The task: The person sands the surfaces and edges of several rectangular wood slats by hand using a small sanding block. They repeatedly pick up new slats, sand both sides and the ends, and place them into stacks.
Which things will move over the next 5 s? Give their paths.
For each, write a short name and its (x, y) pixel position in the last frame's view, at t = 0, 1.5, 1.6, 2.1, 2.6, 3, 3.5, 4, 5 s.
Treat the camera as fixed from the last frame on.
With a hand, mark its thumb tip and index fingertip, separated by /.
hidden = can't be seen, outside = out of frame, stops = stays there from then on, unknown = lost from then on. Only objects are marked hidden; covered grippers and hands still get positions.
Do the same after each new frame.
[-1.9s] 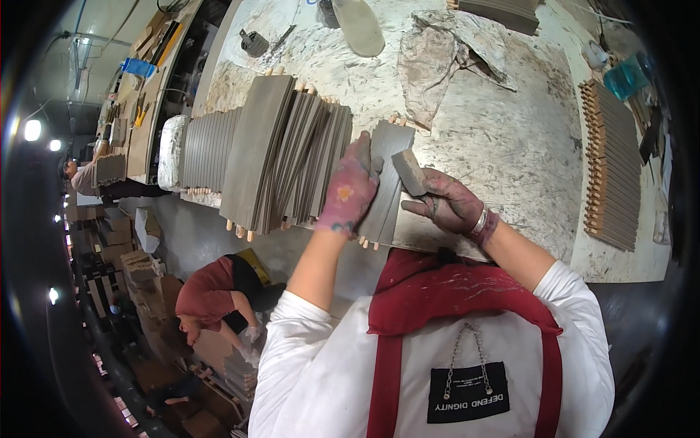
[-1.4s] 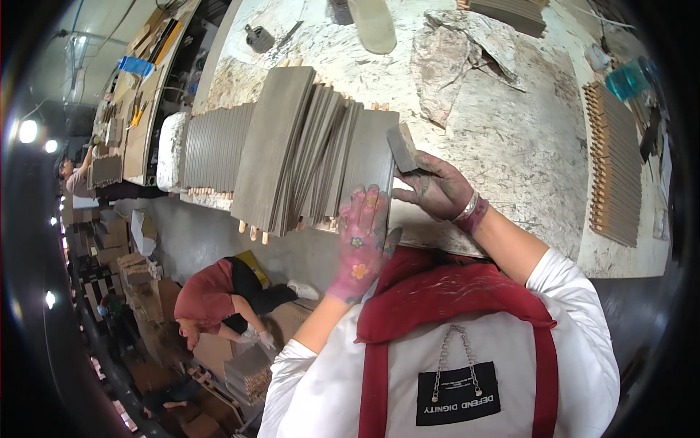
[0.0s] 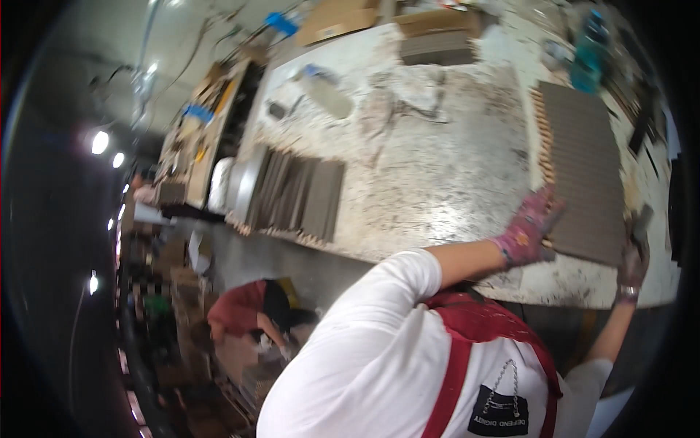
small gray sanding block: (643, 222) (631, 245) (624, 242) (497, 147) (523, 148) (527, 185) (525, 209) (518, 222) (511, 227)
large bundle of gray wood slats: (587, 230) (572, 249) (557, 250) (447, 178) (445, 167) (448, 156) (450, 152) (445, 151) (451, 154)
left hand: (547, 255)/(557, 201) (525, 270)/(552, 225) (504, 273)/(534, 228) (419, 221)/(412, 173) (419, 199)/(413, 151) (431, 218)/(436, 180) (428, 173)/(438, 155) (437, 206)/(450, 175) (468, 245)/(482, 216)
right hand: (635, 239)/(632, 215) (631, 270)/(629, 249) (627, 265)/(623, 240) (507, 147)/(505, 139) (544, 163)/(537, 152) (539, 207)/(530, 194) (537, 229)/(531, 215) (533, 242)/(523, 228) (522, 240)/(515, 228)

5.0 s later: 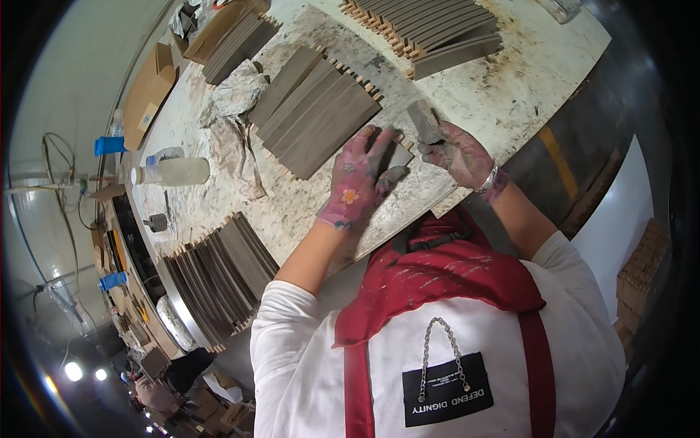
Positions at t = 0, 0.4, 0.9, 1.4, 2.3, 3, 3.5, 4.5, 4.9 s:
small gray sanding block: (424, 123) (425, 123) (425, 123) (427, 122) (380, 81) stops
gray doweled wood slat: (374, 188) (371, 190) (365, 185) (367, 189) (362, 188) (363, 190) (350, 203) (361, 207) (359, 194)
thin black knife: outside outside outside outside outside outside outside outside (414, 110)
left hand: (402, 173)/(390, 138) (386, 149)/(389, 138) (385, 128)/(383, 121) (389, 160)/(389, 147) (393, 193)/(378, 156) (395, 193)/(380, 157) (381, 203)/(365, 169) (391, 204)/(374, 165) (391, 193)/(373, 153)
right hand: (442, 126)/(426, 123) (443, 126)/(426, 125) (441, 129)/(427, 126) (444, 130)/(428, 126) (394, 99)/(396, 87) (413, 95)/(419, 86) outside outside (430, 113)/(426, 111)

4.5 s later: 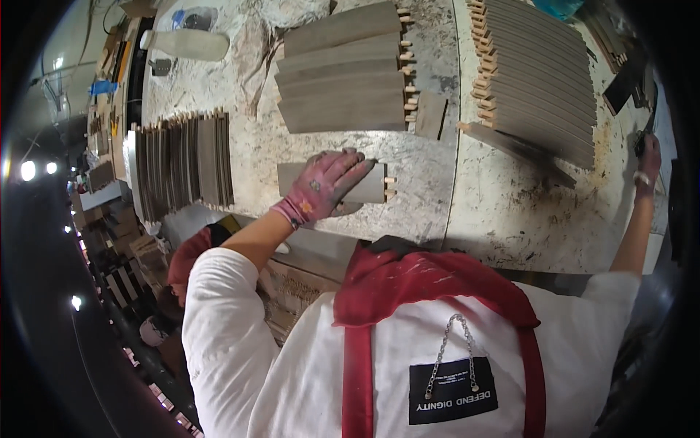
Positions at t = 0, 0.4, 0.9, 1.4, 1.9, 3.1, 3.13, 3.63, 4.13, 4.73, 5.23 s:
thin black knife: (646, 131) (435, 165) (395, 178) (394, 187) (394, 178) hidden hidden hidden hidden hidden hidden
right hand: (648, 139)/(645, 136) (452, 171)/(452, 164) (416, 176)/(414, 169) (417, 179)/(416, 174) (417, 179)/(415, 174) (411, 212)/(406, 206) (412, 213)/(406, 207) (412, 209)/(409, 203) (412, 212)/(411, 208) (412, 209)/(410, 206) (413, 216)/(413, 213)

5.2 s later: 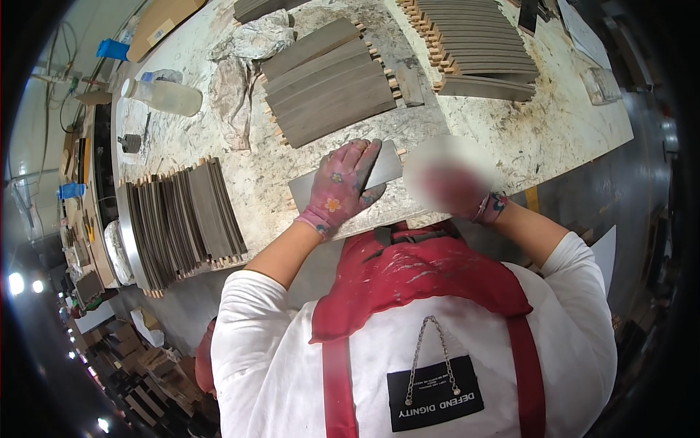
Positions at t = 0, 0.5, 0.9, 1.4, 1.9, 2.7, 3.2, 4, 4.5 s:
small gray sanding block: (410, 88) (410, 88) (410, 88) (410, 88) (410, 88) (416, 81) (426, 151) (399, 152) (407, 156)
left hand: (381, 186)/(377, 143) (381, 185)/(385, 149) (398, 182)/(404, 172) (316, 179)/(302, 155) (339, 199)/(320, 165) (347, 197)/(337, 154) (351, 193)/(338, 152) stops
right hand: (429, 184)/(428, 181) (435, 175)/(432, 170) (457, 165)/(456, 158) (609, 89)/(610, 87) (607, 90)/(608, 82) (413, 86)/(414, 68) (433, 157)/(424, 122) (403, 161)/(409, 137) (413, 167)/(414, 142)

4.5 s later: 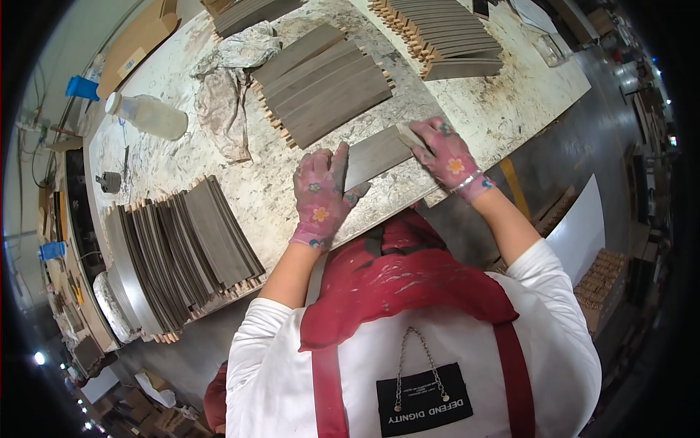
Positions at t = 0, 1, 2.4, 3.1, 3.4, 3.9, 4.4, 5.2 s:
small gray sanding block: (410, 138) (432, 147) (437, 139) (379, 180) (420, 132) (421, 150) (305, 191) (438, 114)
gray doweled wood slat: (360, 163) (359, 164) (358, 160) (356, 162) (358, 161) (353, 166) (366, 168) (339, 159)
left hand: (359, 186)/(344, 147) (361, 186)/(343, 147) (344, 174)/(341, 149) (329, 165)/(333, 150) (337, 176)/(333, 147) (379, 187)/(375, 155) (411, 191)/(399, 169) (296, 196)/(290, 181)
right hand: (416, 149)/(412, 126) (426, 158)/(421, 134) (437, 140)/(440, 119) (384, 183)/(368, 179) (421, 130)/(419, 111) (424, 155)/(418, 132) (324, 183)/(309, 188) (442, 108)/(432, 98)

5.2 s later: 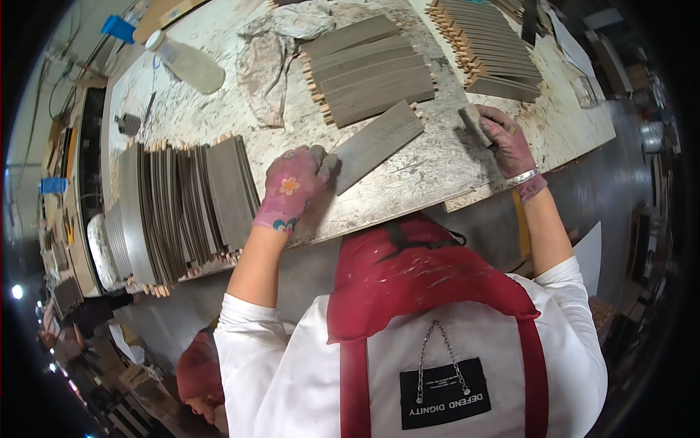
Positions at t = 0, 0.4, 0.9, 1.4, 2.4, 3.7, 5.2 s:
small gray sanding block: (476, 126) (430, 126) (449, 168) (321, 184) (348, 158) (430, 140) (468, 138)
gray doweled wood slat: (372, 147) (384, 165) (384, 165) (383, 185) (380, 169) (232, 192) hidden
gray doweled wood slat: (382, 101) (382, 101) (382, 101) (382, 101) (382, 101) (382, 101) (392, 142)
left hand: (322, 173)/(319, 158) (373, 196)/(368, 156) (379, 190)/(383, 161) (405, 201)/(403, 183) (358, 217)/(334, 175) (252, 215)/(232, 179) (371, 175)/(366, 131)
right hand: (481, 121)/(472, 110) (434, 126)/(435, 111) (454, 172)/(453, 156) (331, 190)/(323, 183) (353, 171)/(348, 151) (448, 137)/(430, 128) (476, 136)/(468, 128)

